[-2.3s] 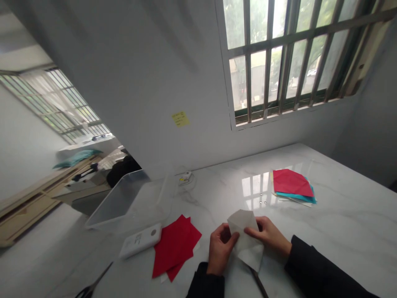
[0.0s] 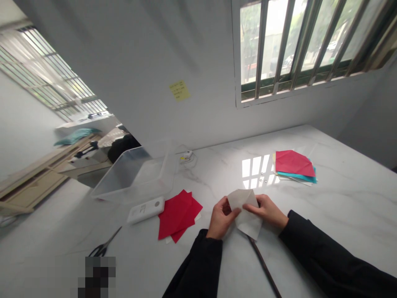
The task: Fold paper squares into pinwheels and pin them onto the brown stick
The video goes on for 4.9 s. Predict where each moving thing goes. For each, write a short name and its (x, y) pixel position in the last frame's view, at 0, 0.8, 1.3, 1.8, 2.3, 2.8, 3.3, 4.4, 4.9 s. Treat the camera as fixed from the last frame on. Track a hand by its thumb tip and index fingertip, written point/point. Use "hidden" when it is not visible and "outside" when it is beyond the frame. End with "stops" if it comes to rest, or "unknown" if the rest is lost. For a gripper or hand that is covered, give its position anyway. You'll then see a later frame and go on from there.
white paper pinwheel: (246, 212) (248, 193) (244, 203) (244, 204) (243, 201) (243, 197) (243, 194) (245, 189) (245, 190)
left hand: (241, 209)/(236, 197) (244, 211)/(243, 211) (243, 209)/(230, 188) (242, 209)/(233, 193) (241, 207)/(232, 192) (237, 206)/(232, 195) (240, 208)/(234, 194) stops
right hand: (243, 206)/(247, 211) (248, 196)/(246, 199) (245, 206)/(244, 206) (245, 204)/(242, 205) (244, 208)/(243, 207) (247, 202)/(244, 203) (248, 198)/(244, 198) stops

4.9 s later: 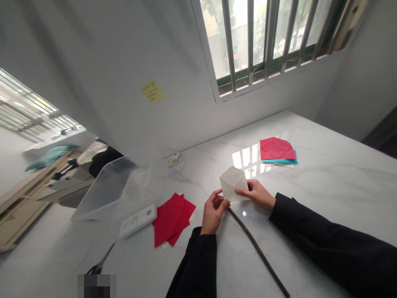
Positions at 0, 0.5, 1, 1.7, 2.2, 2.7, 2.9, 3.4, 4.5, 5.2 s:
white paper pinwheel: (233, 184) (233, 184) (230, 193) (219, 192) (215, 191) (218, 192) (221, 192) (232, 198) (236, 186) (235, 203)
left hand: (229, 199)/(225, 191) (230, 200)/(226, 191) (233, 200)/(232, 198) (221, 194)/(222, 197) (217, 193)/(217, 191) (219, 194)/(220, 195) (222, 195)/(223, 198) (234, 202)/(232, 201) (229, 199)/(227, 195) (229, 201)/(230, 202)
right hand: (236, 191)/(233, 189) (236, 191)/(234, 190) (233, 200)/(235, 200) (234, 195)/(238, 204) (235, 192)/(237, 202) (234, 196)/(238, 201) (233, 201)/(238, 206) (234, 200)/(237, 203) (238, 190)/(236, 190) (235, 203)/(239, 206)

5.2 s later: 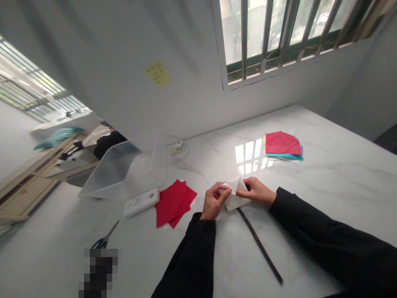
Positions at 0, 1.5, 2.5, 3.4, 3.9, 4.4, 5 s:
left hand: (230, 190)/(231, 191) (233, 192)/(222, 174) (235, 194)/(221, 173) (233, 190)/(231, 183) (234, 190)/(231, 184) (234, 191)/(231, 183) (234, 190)/(232, 188)
right hand: (236, 193)/(238, 196) (235, 194)/(236, 196) (236, 188)/(235, 188) stops

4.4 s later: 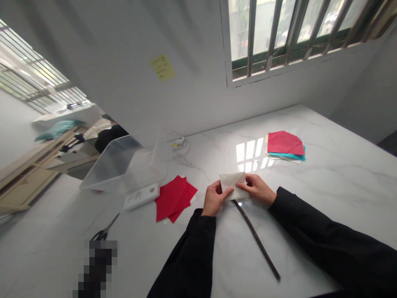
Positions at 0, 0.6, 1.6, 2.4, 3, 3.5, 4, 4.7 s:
white paper pinwheel: (234, 185) (233, 186) (231, 186) (222, 181) stops
small metal pin: hidden hidden hidden (251, 160) (243, 171) (233, 180) (228, 184) (226, 185)
left hand: (235, 188)/(232, 181) (234, 187)/(233, 186) (231, 186)/(231, 185) (220, 180)/(223, 180) (221, 180)/(223, 179) (224, 181)/(226, 179) (226, 183)/(228, 181) (226, 183)/(228, 181)
right hand: (236, 184)/(234, 183) (235, 184)/(235, 186) (235, 185)/(232, 184) (251, 159)/(252, 160) (242, 171)/(245, 172) (234, 180)/(234, 179) (229, 184)/(229, 184) (227, 186)/(229, 185)

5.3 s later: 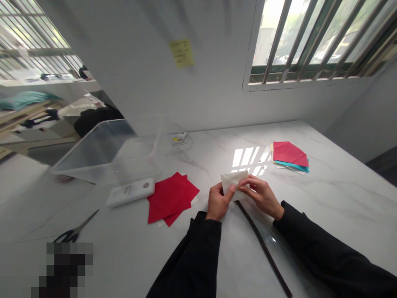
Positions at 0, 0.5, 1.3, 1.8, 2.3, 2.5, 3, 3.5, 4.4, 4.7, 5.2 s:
white paper pinwheel: (235, 185) (236, 185) (237, 186) (238, 185) (239, 186) (239, 187) (240, 187) (264, 181) (255, 191) stops
brown stick: (264, 247) (264, 247) (264, 247) (264, 247) (264, 247) (264, 247) (264, 247) (262, 240) (228, 220) (227, 223) (227, 226)
left hand: (237, 185)/(237, 183) (237, 185)/(237, 184) (240, 188)/(238, 184) (241, 188)/(239, 186) (241, 188)/(239, 183) (242, 188)/(239, 184) (240, 188)/(239, 185) (233, 187)/(231, 185) (241, 192)/(239, 186) (242, 196)/(241, 190) (244, 199)/(242, 194)
right hand: (240, 187)/(238, 189) (240, 188)/(239, 189) (241, 186)/(240, 183) (242, 186)/(245, 164) (241, 187)/(241, 178) (241, 187)/(242, 182) (241, 187)/(242, 182) (259, 187)/(257, 185) (257, 188)/(256, 189) stops

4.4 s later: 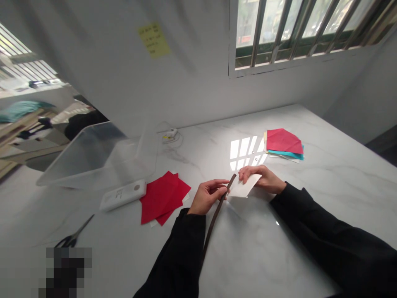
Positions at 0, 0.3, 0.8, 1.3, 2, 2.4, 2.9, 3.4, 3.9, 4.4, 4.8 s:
white paper pinwheel: (244, 186) (243, 186) (244, 185) (243, 186) (244, 186) (237, 186) (237, 181) (246, 163) (226, 148) stops
brown stick: (215, 219) (215, 221) (215, 224) (215, 225) (215, 226) (215, 226) (215, 224) (216, 201) (213, 197) stops
left hand: (229, 188)/(229, 182) (230, 193)/(231, 186) (232, 196)/(232, 189) (233, 196)/(232, 189) (232, 197)/(232, 189) (232, 197)/(232, 190) (232, 194)/(232, 187) (232, 194)/(231, 190) (221, 184)/(218, 177) stops
right hand: (245, 183)/(245, 184) (244, 183)/(244, 185) (243, 184)/(243, 186) (243, 184)/(242, 185) (242, 184)/(243, 185) (241, 186)/(237, 178) (241, 183)/(237, 173) (250, 163)/(247, 153) (249, 157)/(243, 155) (249, 155)/(243, 155) (249, 155)/(245, 162)

